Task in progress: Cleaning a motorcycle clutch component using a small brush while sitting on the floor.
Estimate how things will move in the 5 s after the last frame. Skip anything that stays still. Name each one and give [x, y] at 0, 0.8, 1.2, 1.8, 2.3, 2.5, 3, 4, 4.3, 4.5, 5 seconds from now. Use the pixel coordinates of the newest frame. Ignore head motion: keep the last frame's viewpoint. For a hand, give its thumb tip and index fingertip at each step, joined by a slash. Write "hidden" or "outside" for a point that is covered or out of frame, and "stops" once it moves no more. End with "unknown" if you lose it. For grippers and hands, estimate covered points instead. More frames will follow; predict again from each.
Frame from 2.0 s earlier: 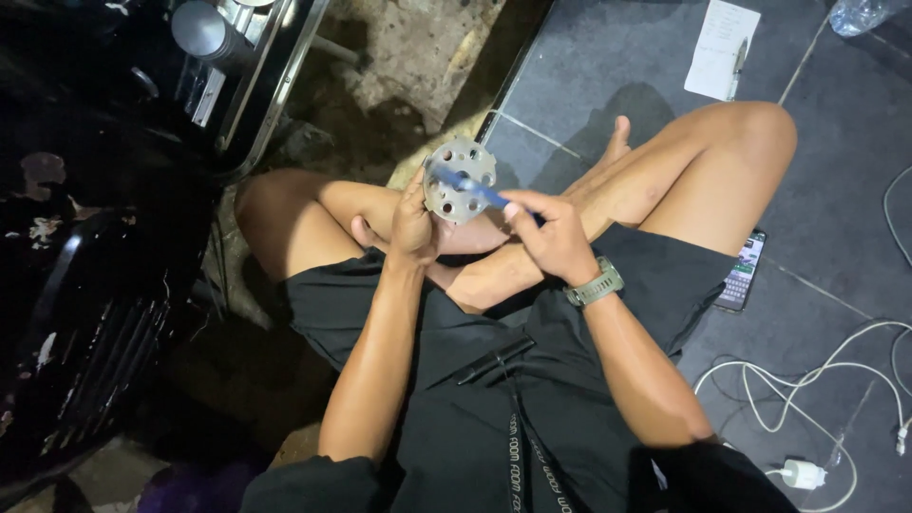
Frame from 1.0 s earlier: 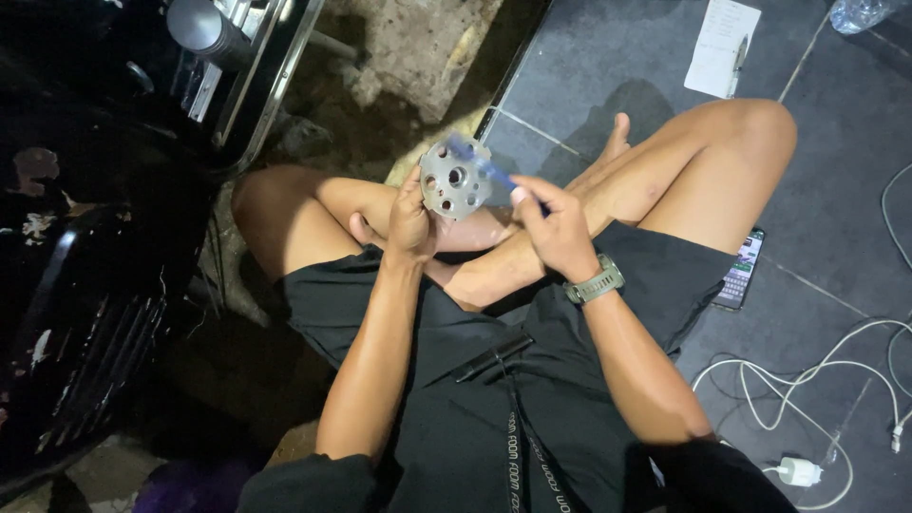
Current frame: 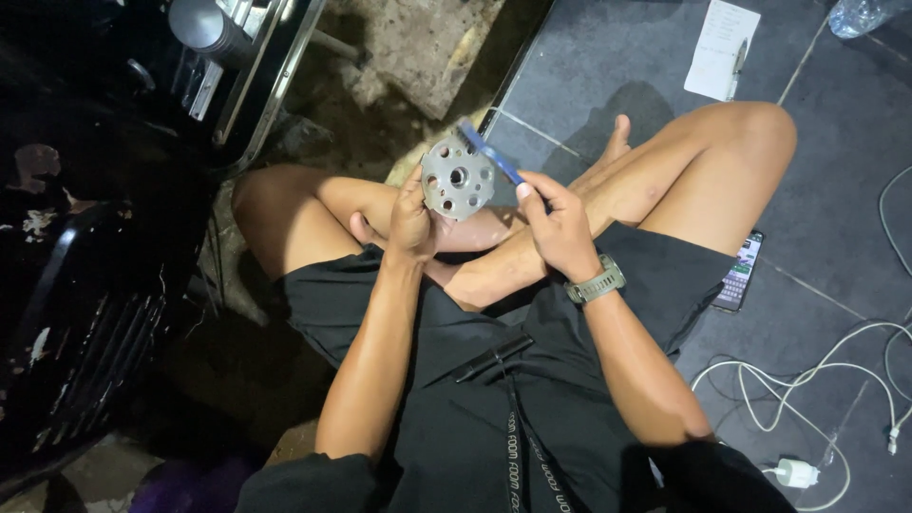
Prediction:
small blue brush: [503, 164] [490, 182] [498, 170] [490, 180] [496, 173] [502, 170] [490, 178] [491, 173] [488, 183] [495, 176] [495, 171]
left hand: [436, 178]/[441, 161] [442, 177]/[441, 155] [446, 184]/[442, 155] [451, 187]/[448, 152] [449, 189]/[447, 155] [450, 193]/[447, 156] [445, 191]/[442, 155] [437, 194]/[434, 150] [433, 168]/[452, 154] [420, 160]/[446, 158] [451, 176]/[456, 167]
right hand: [526, 193]/[510, 180] [515, 203]/[499, 190] [523, 195]/[505, 182] [513, 203]/[496, 190] [519, 199]/[504, 186] [526, 196]/[509, 183] [518, 204]/[500, 190] [516, 200]/[501, 187] [512, 206]/[496, 193] [517, 201]/[501, 187] [520, 198]/[503, 185]

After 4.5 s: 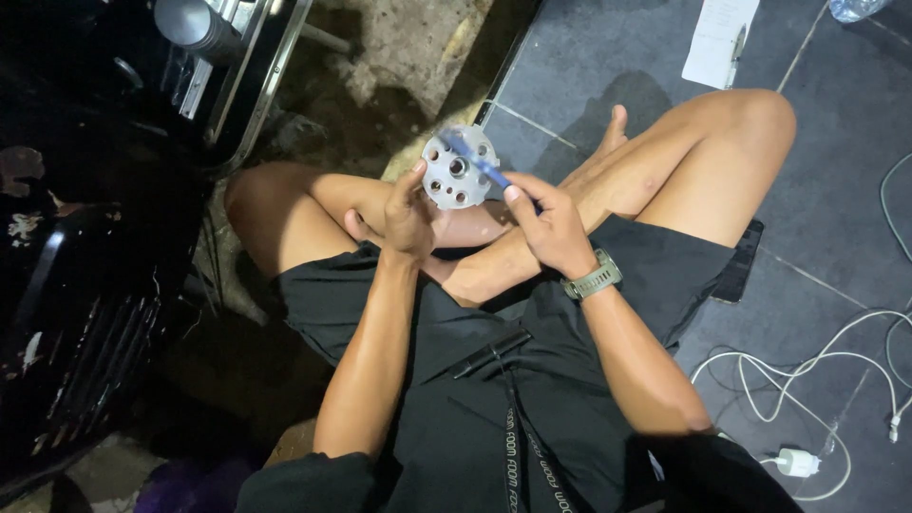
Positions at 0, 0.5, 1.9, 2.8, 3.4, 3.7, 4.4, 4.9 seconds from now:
small blue brush: [492, 171] [492, 165] [481, 174] [697, 212] [795, 229] [808, 236] [534, 196] [477, 185]
left hand: [416, 155]/[442, 152] [446, 171]/[452, 162] [452, 176]/[443, 151] [438, 174]/[429, 136] [439, 177]/[429, 142] [440, 177]/[428, 140] [460, 170]/[437, 145] [473, 183]/[456, 146]
right hand: [515, 196]/[498, 182] [518, 193]/[500, 180] [508, 198]/[491, 180] [777, 229]/[749, 231] [741, 249]/[768, 264] [765, 244]/[779, 269] [538, 222]/[537, 203] [491, 214]/[491, 199]

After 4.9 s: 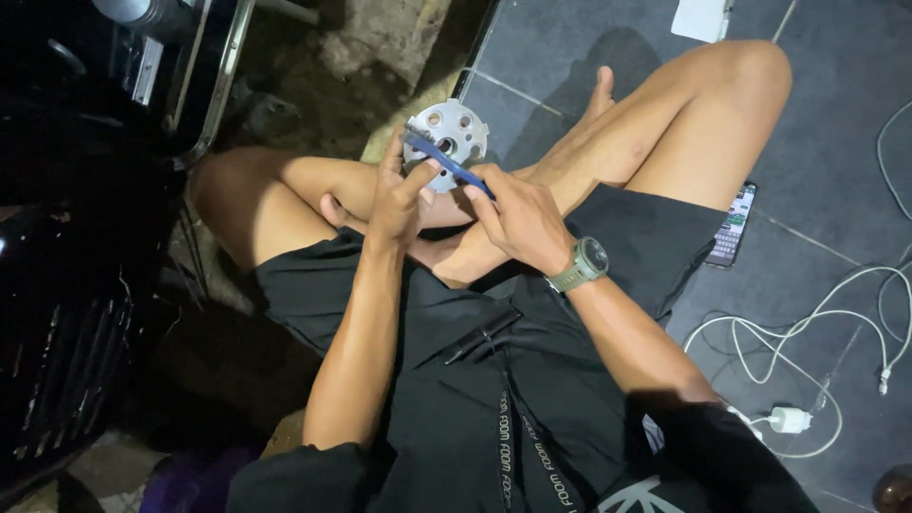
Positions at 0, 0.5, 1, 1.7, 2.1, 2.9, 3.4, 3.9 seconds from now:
small blue brush: [453, 165] [454, 165] [453, 168] [450, 176] [455, 181] [466, 186] stops
left hand: [449, 163]/[430, 125] [457, 161]/[434, 129] [452, 147]/[438, 134] [439, 141]/[424, 125] [430, 149]/[425, 126] [440, 151]/[438, 133] stops
right hand: [471, 195]/[470, 179] [468, 196]/[470, 184] [469, 196]/[470, 191] [604, 232]/[601, 206] [711, 269]/[760, 253] [688, 262]/[734, 235] stops

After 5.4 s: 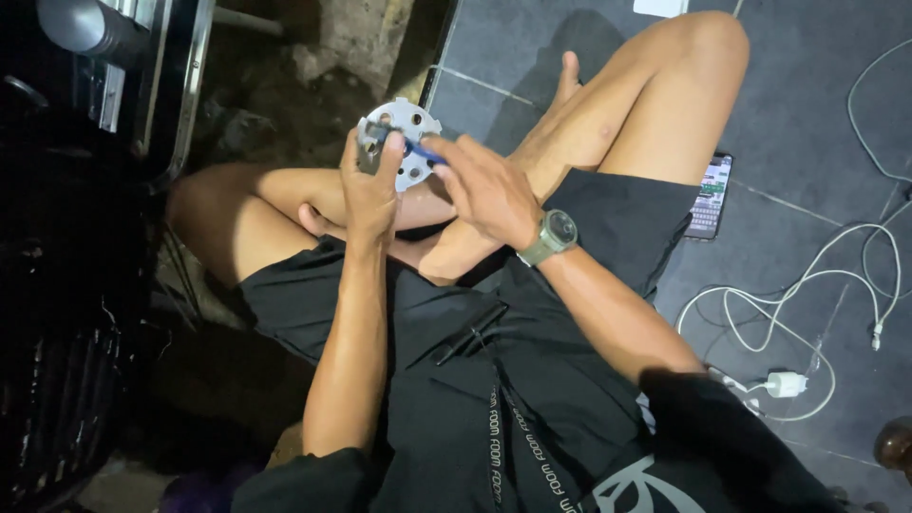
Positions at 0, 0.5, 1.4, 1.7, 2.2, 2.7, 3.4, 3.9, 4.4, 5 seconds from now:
small blue brush: [419, 148] [429, 134] [438, 135] [432, 140] [433, 136] [442, 131] [433, 140] [438, 135] [442, 128] [436, 136]
left hand: [409, 134]/[397, 125] [342, 123]/[390, 114] [362, 135]/[381, 121] [364, 136]/[390, 121] [365, 137]/[385, 118] [366, 136]/[390, 116] [370, 152]/[382, 123] [368, 140]/[379, 110] [361, 134]/[389, 114] [369, 135]/[391, 119]
right hand: [440, 171]/[429, 143] [450, 144]/[443, 128] [453, 141]/[450, 135] [450, 149]/[448, 142] [455, 143]/[452, 140] [461, 138]/[457, 135] [449, 145]/[443, 136] [451, 140]/[448, 131] [458, 134]/[452, 127] [455, 138]/[445, 132]

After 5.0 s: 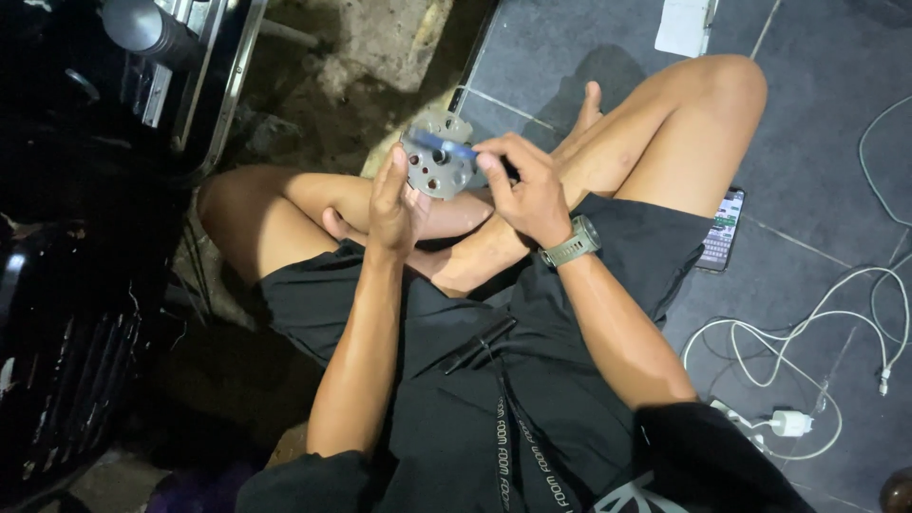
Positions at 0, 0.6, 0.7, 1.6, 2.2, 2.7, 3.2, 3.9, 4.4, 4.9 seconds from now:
small blue brush: [465, 152] [479, 134] [471, 147] [461, 157] [460, 152] [476, 140] [477, 137] [463, 149] stops
left hand: [401, 148]/[422, 134] [390, 150]/[417, 130] [390, 149]/[419, 132] [390, 146]/[424, 134] [391, 145]/[423, 139] [389, 146]/[412, 129] [387, 144]/[417, 132] [386, 148]/[419, 134] [383, 149]/[418, 129] [378, 151]/[415, 131]
right hand: [483, 156]/[474, 149] [500, 144]/[488, 139] [488, 150]/[478, 147] [480, 163]/[469, 156] [479, 161]/[470, 152] [486, 156]/[488, 139] [493, 148]/[489, 133] [480, 153]/[472, 141] stops

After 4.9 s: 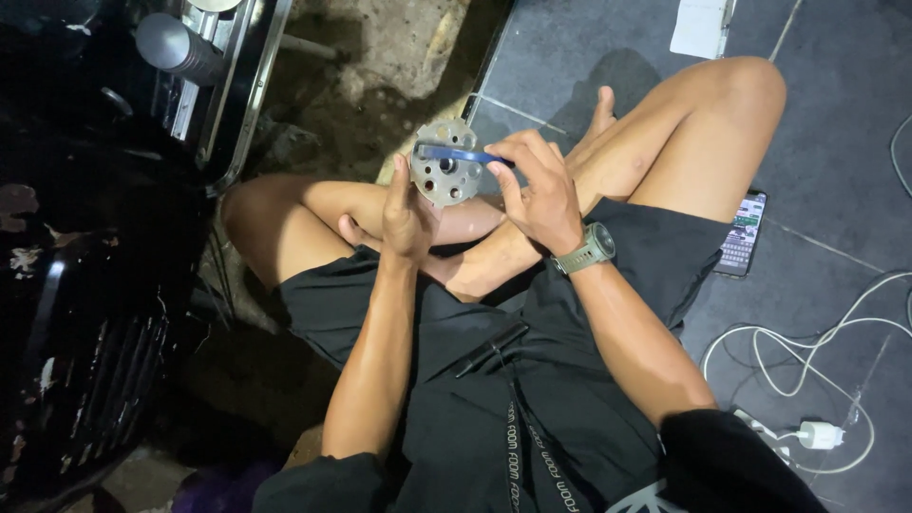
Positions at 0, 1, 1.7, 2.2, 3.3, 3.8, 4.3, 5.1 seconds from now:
small blue brush: [475, 155] [474, 151] [472, 154] [462, 163] [453, 179] [455, 170] [459, 179] [459, 185]
left hand: [393, 160]/[429, 139] [410, 163]/[439, 143] [455, 173]/[450, 159] [454, 166]/[452, 165] [446, 164]/[441, 149] [443, 164]/[443, 150] [441, 162]/[445, 150] [440, 160]/[440, 142]
right hand: [491, 164]/[484, 150] [492, 160]/[485, 147] [490, 164]/[483, 150] [479, 176]/[470, 163] [465, 191]/[458, 176] [470, 185]/[467, 171] [490, 202]/[486, 178] [696, 273]/[753, 250]

